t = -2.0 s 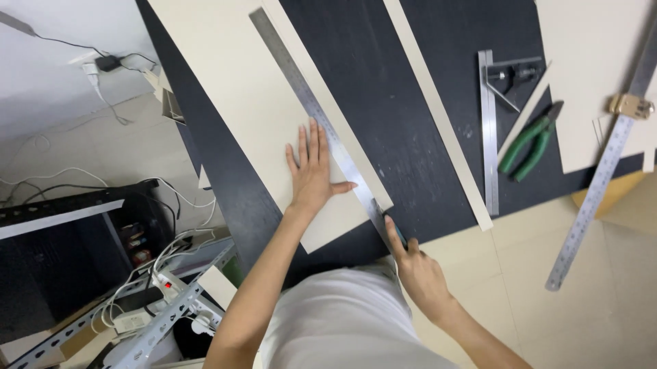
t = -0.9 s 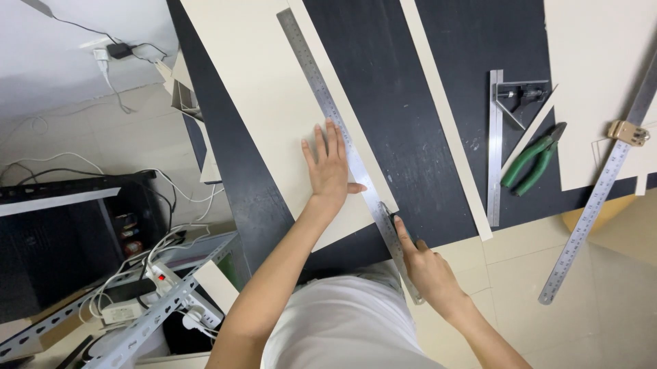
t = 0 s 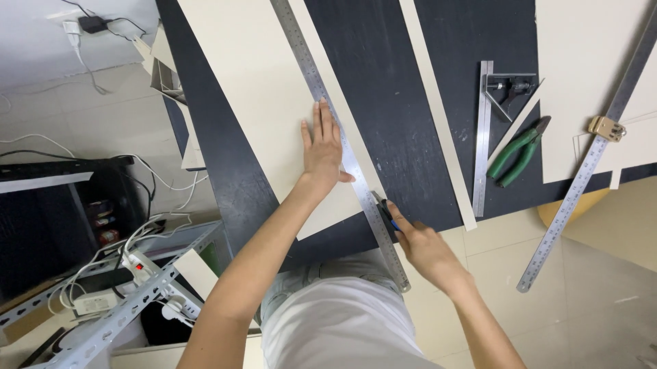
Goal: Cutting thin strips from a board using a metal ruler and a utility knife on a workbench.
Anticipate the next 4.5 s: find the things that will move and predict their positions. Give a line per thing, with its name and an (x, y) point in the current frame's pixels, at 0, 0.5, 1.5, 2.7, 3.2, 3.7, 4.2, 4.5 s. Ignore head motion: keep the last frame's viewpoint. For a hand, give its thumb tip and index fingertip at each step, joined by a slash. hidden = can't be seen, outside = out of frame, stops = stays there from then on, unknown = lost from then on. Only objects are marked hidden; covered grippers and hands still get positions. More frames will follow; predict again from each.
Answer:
blue and black utility knife: (388, 214) (322, 72) (375, 155) (351, 115) (351, 155) (340, 81) (348, 150) (393, 237)
right hand: (399, 234)/(389, 208) (332, 99)/(323, 66) (387, 175)/(377, 142) (360, 141)/(353, 104) (363, 176)/(351, 148) (351, 106)/(343, 70) (358, 169)/(343, 141) (401, 252)/(391, 224)

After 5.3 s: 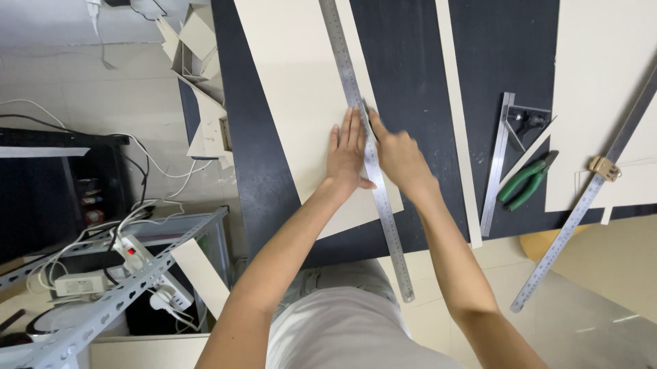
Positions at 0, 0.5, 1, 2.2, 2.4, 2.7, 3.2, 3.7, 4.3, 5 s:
blue and black utility knife: (370, 121) (411, 196) (364, 72) (436, 134) (446, 119) (441, 126) (515, 186) (486, 187) (551, 110) (329, 60)
plain steel ruler: (366, 147) (365, 151) (366, 157) (332, 186) (333, 187) (328, 183) (329, 187) (378, 171) (408, 127) (408, 127)
long cream board: (310, 108) (310, 108) (310, 108) (310, 108) (310, 108) (310, 108) (310, 108) (310, 108) (316, 89) (293, 84)
thin cream strip: hidden hidden hidden (405, 52) (401, 54) (394, 50) (441, 108) (452, 92) stops
combination square with black head: (510, 136) (510, 136) (510, 136) (510, 136) (510, 136) (510, 136) (510, 136) (518, 128) (518, 76) (189, 137)
left hand: (370, 189)/(361, 121) (372, 188)/(362, 121) (372, 188)/(361, 119) (344, 217)/(307, 164) (340, 202)/(312, 164) (338, 203)/(318, 166) (338, 199)/(314, 161) (394, 177)/(397, 131) (382, 136)/(376, 118) (155, 111)/(174, 119)
right hand: (380, 144)/(370, 115) (420, 217)/(405, 189) (364, 103)/(360, 69) (424, 146)/(431, 150) (428, 141)/(447, 135) (426, 154)/(445, 143) (487, 196)/(506, 200) (468, 195)/(480, 198) (505, 138)/(526, 127) (312, 95)/(336, 78)

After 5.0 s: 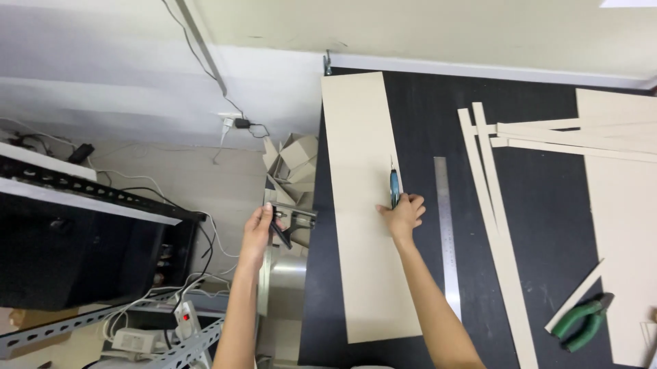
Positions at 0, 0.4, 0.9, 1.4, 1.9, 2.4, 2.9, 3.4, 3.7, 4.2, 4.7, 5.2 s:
blue and black utility knife: (394, 187) (369, 204) (393, 138) (385, 114) (343, 110) (329, 100) (371, 150) (391, 235) (336, 214) (329, 218) (404, 274) (392, 261)
long cream board: (366, 200) (349, 211) (354, 188) (352, 169) (345, 158) (345, 158) (344, 172) (351, 205) (343, 207) (343, 207) (350, 208) (346, 212)
combination square with black head: (282, 225) (295, 188) (298, 133) (305, 109) (307, 114) (310, 114) (304, 127) (296, 210) (294, 209) (295, 208) (289, 263) (287, 251)
left hand: (270, 204)/(278, 211) (297, 158)/(296, 170) (314, 105)/(313, 109) (327, 96)/(322, 94) (328, 96)/(323, 91) (329, 97)/(324, 92) (324, 113)/(321, 108) (323, 202)/(318, 193) (324, 199)/(318, 190) (325, 198)/(318, 191) (315, 253)/(312, 241) (316, 241)/(312, 232)
right hand: (377, 209)/(397, 199) (356, 224)/(374, 220) (381, 149)/(394, 148) (374, 124)/(386, 125) (337, 114)/(350, 103) (330, 112)/(335, 96) (357, 159)/(369, 163) (381, 243)/(391, 250) (334, 230)/(343, 209) (324, 244)/(328, 214) (389, 284)/(400, 284) (377, 268)/(384, 265)

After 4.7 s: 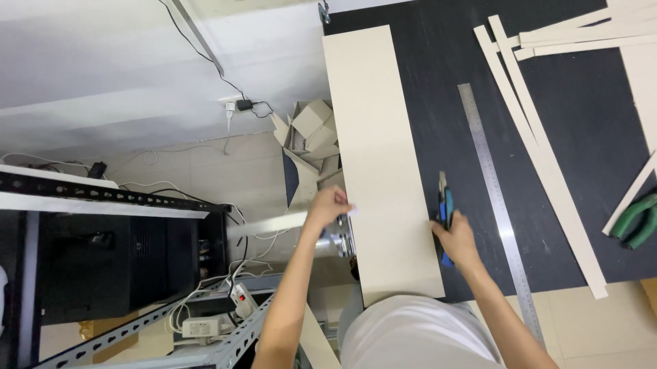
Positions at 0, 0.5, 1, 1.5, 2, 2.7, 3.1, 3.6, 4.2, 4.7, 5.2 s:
blue and black utility knife: (446, 213) (433, 202) (437, 246) (428, 254) (379, 305) (408, 235) (345, 220) (471, 111) (477, 87) (419, 125) (397, 66)
long cream board: (378, 159) (377, 162) (376, 182) (375, 190) (377, 207) (377, 207) (404, 228) (475, 197) (437, 156) (384, 183) (376, 146)
combination square with black head: (328, 228) (323, 218) (337, 279) (333, 283) (332, 287) (329, 293) (329, 346) (314, 332) (262, 294) (298, 177) (305, 103)
left hand: (352, 212)/(347, 201) (350, 201)/(344, 192) (361, 263)/(352, 252) (359, 270)/(351, 256) (357, 272)/(350, 258) (356, 279)/(350, 265) (383, 337)/(375, 322) (305, 354)/(296, 337) (257, 319)/(236, 303) (299, 166)/(294, 152) (326, 73)/(323, 70)
right hand: (432, 225)/(443, 223) (419, 212)/(424, 208) (431, 258)/(437, 256) (423, 269)/(430, 259) (383, 323)/(382, 291) (425, 265)/(426, 249) (373, 209)/(363, 214) (509, 117)/(499, 102) (452, 101)/(465, 92) (403, 134)/(417, 121) (390, 80)/(398, 69)

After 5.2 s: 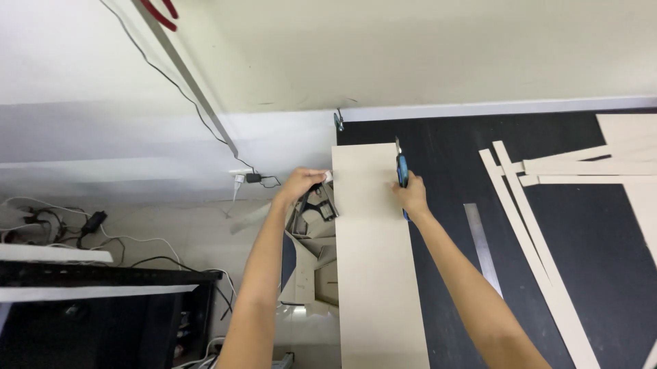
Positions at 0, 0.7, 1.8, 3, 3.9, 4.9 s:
blue and black utility knife: (401, 172) (412, 160) (348, 161) (435, 257) (358, 289) (445, 357)
long cream board: (376, 251) (372, 235) (369, 231) (378, 267) (374, 275) (381, 277)
combination square with black head: (308, 201) (312, 167) (318, 172) (319, 249) (316, 275) (312, 367)
left hand: (331, 177)/(330, 171) (338, 159)/(332, 151) (340, 159)/(327, 140) (346, 236)/(332, 208) (344, 262)/(329, 235) (354, 348)/(350, 329)
right hand: (394, 185)/(402, 174) (401, 173)/(406, 162) (348, 174)/(353, 155) (424, 254)/(430, 255) (353, 313)/(355, 278) (433, 358)/(440, 351)

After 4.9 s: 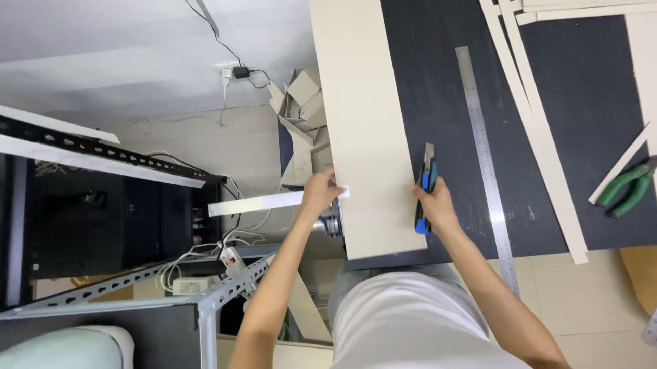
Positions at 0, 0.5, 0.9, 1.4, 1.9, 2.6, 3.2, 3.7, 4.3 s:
blue and black utility knife: (425, 187) (427, 204) (427, 209) (388, 229) (364, 257) (466, 237) (573, 206) (531, 264) (481, 153)
plain steel ruler: (488, 172) (488, 172) (488, 172) (488, 172) (488, 172) (488, 172) (488, 172) (476, 194) (407, 96)
long cream board: (368, 123) (368, 142) (369, 151) (370, 154) (370, 154) (375, 127) (358, 117) (370, 126) (399, 110)
combination square with black head: (308, 208) (321, 233) (319, 235) (320, 236) (320, 236) (322, 198) (553, 128) (599, 150) (599, 150)
left hand: (345, 192)/(341, 179) (348, 218)/(340, 200) (345, 223)/(334, 202) (345, 224)/(332, 205) (343, 224)/(331, 205) (332, 164)/(333, 163) (396, 144)/(387, 122) (355, 158)/(339, 141) (399, 154)/(388, 127)
right hand: (414, 187)/(421, 185) (415, 203)/(422, 199) (415, 206)/(420, 203) (386, 246)/(387, 229) (357, 263)/(361, 259) (445, 239)/(437, 228) (549, 213)/(556, 220) (503, 273)/(513, 275) (457, 155)/(466, 154)

